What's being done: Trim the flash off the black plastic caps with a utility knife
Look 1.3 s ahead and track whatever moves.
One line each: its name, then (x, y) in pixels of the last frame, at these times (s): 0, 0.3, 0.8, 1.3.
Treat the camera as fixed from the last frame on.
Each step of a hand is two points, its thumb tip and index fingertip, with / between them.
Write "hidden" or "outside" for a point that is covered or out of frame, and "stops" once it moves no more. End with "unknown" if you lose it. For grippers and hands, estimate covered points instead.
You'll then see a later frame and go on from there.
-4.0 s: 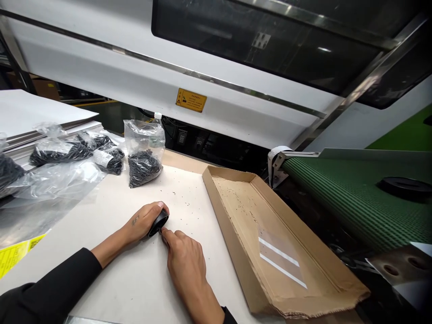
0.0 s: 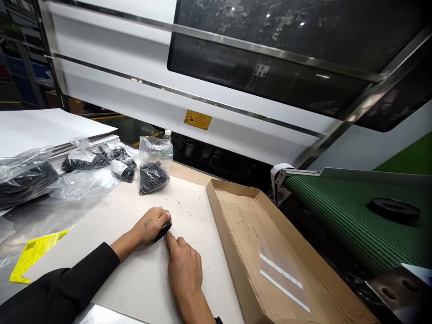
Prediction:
utility knife: (166, 238) (163, 242) (173, 239) (164, 260)
right hand: (182, 253)/(169, 236) (177, 252)/(165, 240) (179, 243)/(172, 232) (168, 265)/(156, 244)

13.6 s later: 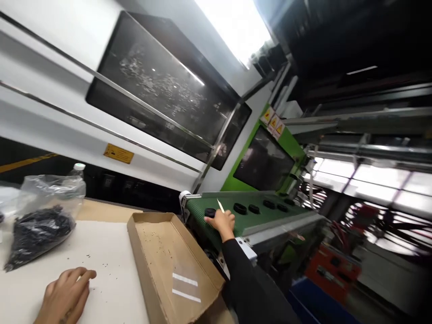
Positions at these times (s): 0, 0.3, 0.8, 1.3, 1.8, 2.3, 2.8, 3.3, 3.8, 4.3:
utility knife: (221, 208) (197, 206) (114, 268) (81, 309) (69, 316) (68, 321) (68, 321) stops
black plastic cap: (210, 213) (183, 211) (68, 299) (53, 322) (52, 321) stops
right hand: (212, 214)/(219, 210) (181, 220)/(189, 212) (104, 278)/(107, 267) (92, 305)/(81, 308) (75, 317)/(70, 309) (75, 322)/(69, 312) outside/(69, 313) outside/(69, 318) outside/(69, 313) outside/(68, 314)

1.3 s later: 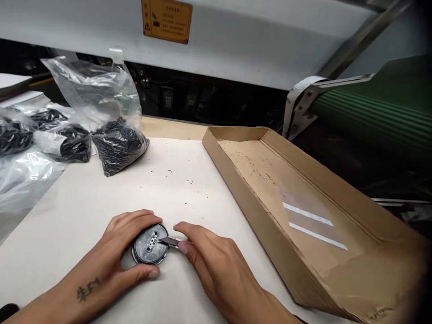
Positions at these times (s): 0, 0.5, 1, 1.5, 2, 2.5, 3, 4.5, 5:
utility knife: (175, 244) (164, 246) (165, 250) (165, 247) (164, 249) (164, 248) (164, 248) (212, 230) (213, 233)
black plastic cap: (151, 244) (148, 245) (146, 247) (145, 246) (146, 247) (146, 246) (146, 247) (140, 236) (139, 233)
left hand: (152, 266)/(157, 219) (154, 271)/(157, 220) (155, 268)/(159, 223) (153, 264)/(160, 222) (153, 265)/(159, 224) (151, 263)/(159, 224) (153, 262)/(160, 223) (141, 251)/(125, 220) (144, 244)/(142, 206)
right hand: (188, 244)/(176, 240) (171, 253)/(163, 236) (174, 255)/(164, 239) (176, 257)/(164, 239) (177, 260)/(166, 244) (174, 257)/(164, 239) (174, 257)/(164, 239) (201, 228)/(198, 208) (205, 233)/(200, 213)

